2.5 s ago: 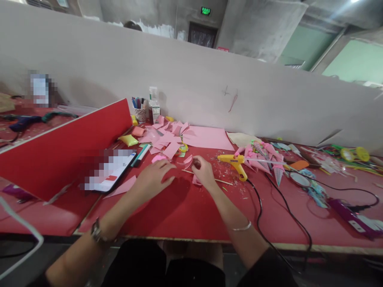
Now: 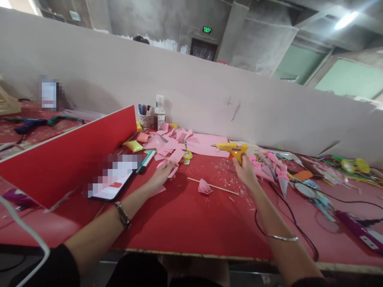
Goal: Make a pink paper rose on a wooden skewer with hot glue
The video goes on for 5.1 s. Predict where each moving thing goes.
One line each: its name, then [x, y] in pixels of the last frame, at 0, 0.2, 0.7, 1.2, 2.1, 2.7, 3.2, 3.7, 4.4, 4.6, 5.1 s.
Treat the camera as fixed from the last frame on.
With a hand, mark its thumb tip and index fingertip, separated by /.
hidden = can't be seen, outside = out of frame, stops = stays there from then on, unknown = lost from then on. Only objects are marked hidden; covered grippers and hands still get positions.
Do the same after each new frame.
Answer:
yellow hot glue gun: [235, 150] [222, 156] [211, 166] [206, 170] [207, 171] [206, 171] [205, 173] [204, 174] [206, 171] [207, 171] [209, 169]
curled pink paper petal cluster: [173, 170] [176, 172] [175, 171] [179, 176] [180, 178] [181, 178] stops
left hand: [177, 162]/[179, 168] [175, 161]/[178, 167] [176, 166]/[177, 167] [179, 168]/[182, 164] [180, 171]/[180, 170] [177, 172]/[171, 180] [179, 171]/[173, 180] stops
right hand: [234, 160]/[234, 160] [223, 164]/[223, 164] [212, 174]/[214, 174] [206, 177]/[207, 174] [207, 178]/[208, 173] [202, 181]/[209, 172] [204, 182]/[208, 174] [205, 183]/[207, 176] [208, 181]/[209, 174] [209, 180]/[211, 175] [212, 179]/[213, 174]

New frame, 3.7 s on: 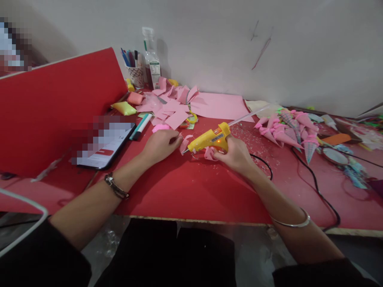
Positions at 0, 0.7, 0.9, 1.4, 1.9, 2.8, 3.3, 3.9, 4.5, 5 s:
yellow hot glue gun: [212, 139] [214, 136] [215, 135] [217, 133] [219, 132] [243, 129] [243, 128] [246, 118] [244, 123] [245, 124]
right hand: [212, 149]/[215, 141] [216, 147]/[218, 139] [217, 146]/[220, 140] [221, 145]/[222, 139] [222, 144]/[224, 136] [246, 139]/[247, 141] [247, 136]/[249, 136] [242, 133]/[245, 131] [241, 138]/[249, 136] [223, 142]/[223, 146]

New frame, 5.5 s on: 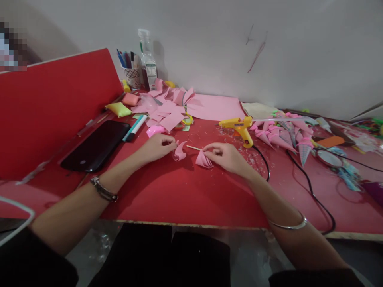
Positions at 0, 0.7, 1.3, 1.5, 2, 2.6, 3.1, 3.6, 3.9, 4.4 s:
curled pink paper petal cluster: [180, 152] [176, 158] [176, 158] [178, 157] [184, 159] [183, 158] [187, 159] [187, 160] [187, 160] [189, 155]
curled pink paper petal cluster: [204, 159] [200, 148] [201, 148] [200, 148] [194, 159] [194, 162] [194, 159] stops
left hand: [177, 144]/[167, 151] [176, 150]/[168, 157] [175, 149]/[171, 152] [177, 163]/[168, 160] [181, 164]/[176, 161] [178, 158]/[177, 161] [181, 161]/[181, 164] [182, 162]/[181, 165] [182, 162]/[181, 164] [184, 157]/[181, 160]
right hand: [204, 153]/[202, 155] [205, 155]/[200, 157] [208, 151]/[204, 153] [205, 153]/[204, 156] [198, 163]/[203, 168] [200, 161]/[203, 164] [201, 160]/[203, 164] [199, 163]/[202, 168] [200, 164]/[203, 169] [199, 163]/[202, 164]

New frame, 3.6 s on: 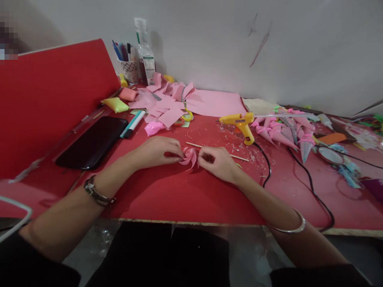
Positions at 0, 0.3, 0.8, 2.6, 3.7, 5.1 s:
left hand: [182, 159]/[181, 162] [182, 159]/[181, 161] [183, 154]/[181, 157] [185, 152]/[185, 157] [191, 162]/[181, 160] [190, 158]/[185, 158]

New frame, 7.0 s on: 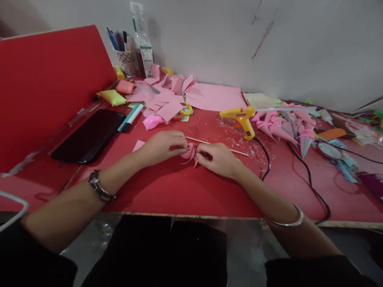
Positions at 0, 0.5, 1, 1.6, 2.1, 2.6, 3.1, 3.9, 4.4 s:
left hand: [190, 149]/[182, 154] [190, 149]/[183, 154] [189, 150]/[183, 155] [190, 163]/[185, 150] [189, 158]/[187, 153] [189, 155]/[187, 152] [190, 155]/[187, 151] [189, 152]/[187, 153] [188, 149]/[187, 149]
right hand: [198, 156]/[201, 161] [198, 156]/[200, 163] [198, 157]/[201, 163] [191, 164]/[190, 144] [192, 160]/[192, 150] [191, 160]/[189, 147] [194, 153]/[191, 155] [195, 150]/[196, 152] [198, 147]/[196, 148]

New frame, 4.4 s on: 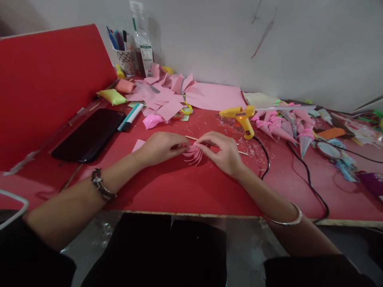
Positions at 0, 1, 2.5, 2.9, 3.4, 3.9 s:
curled pink paper petal cluster: [191, 153] [193, 151] [195, 146] [197, 145] stops
curled pink paper petal cluster: [197, 155] [198, 153] [201, 148] [203, 146] stops
right hand: [198, 146]/[196, 147] [198, 144]/[196, 145] [192, 156]/[190, 130] [195, 152]/[190, 134] stops

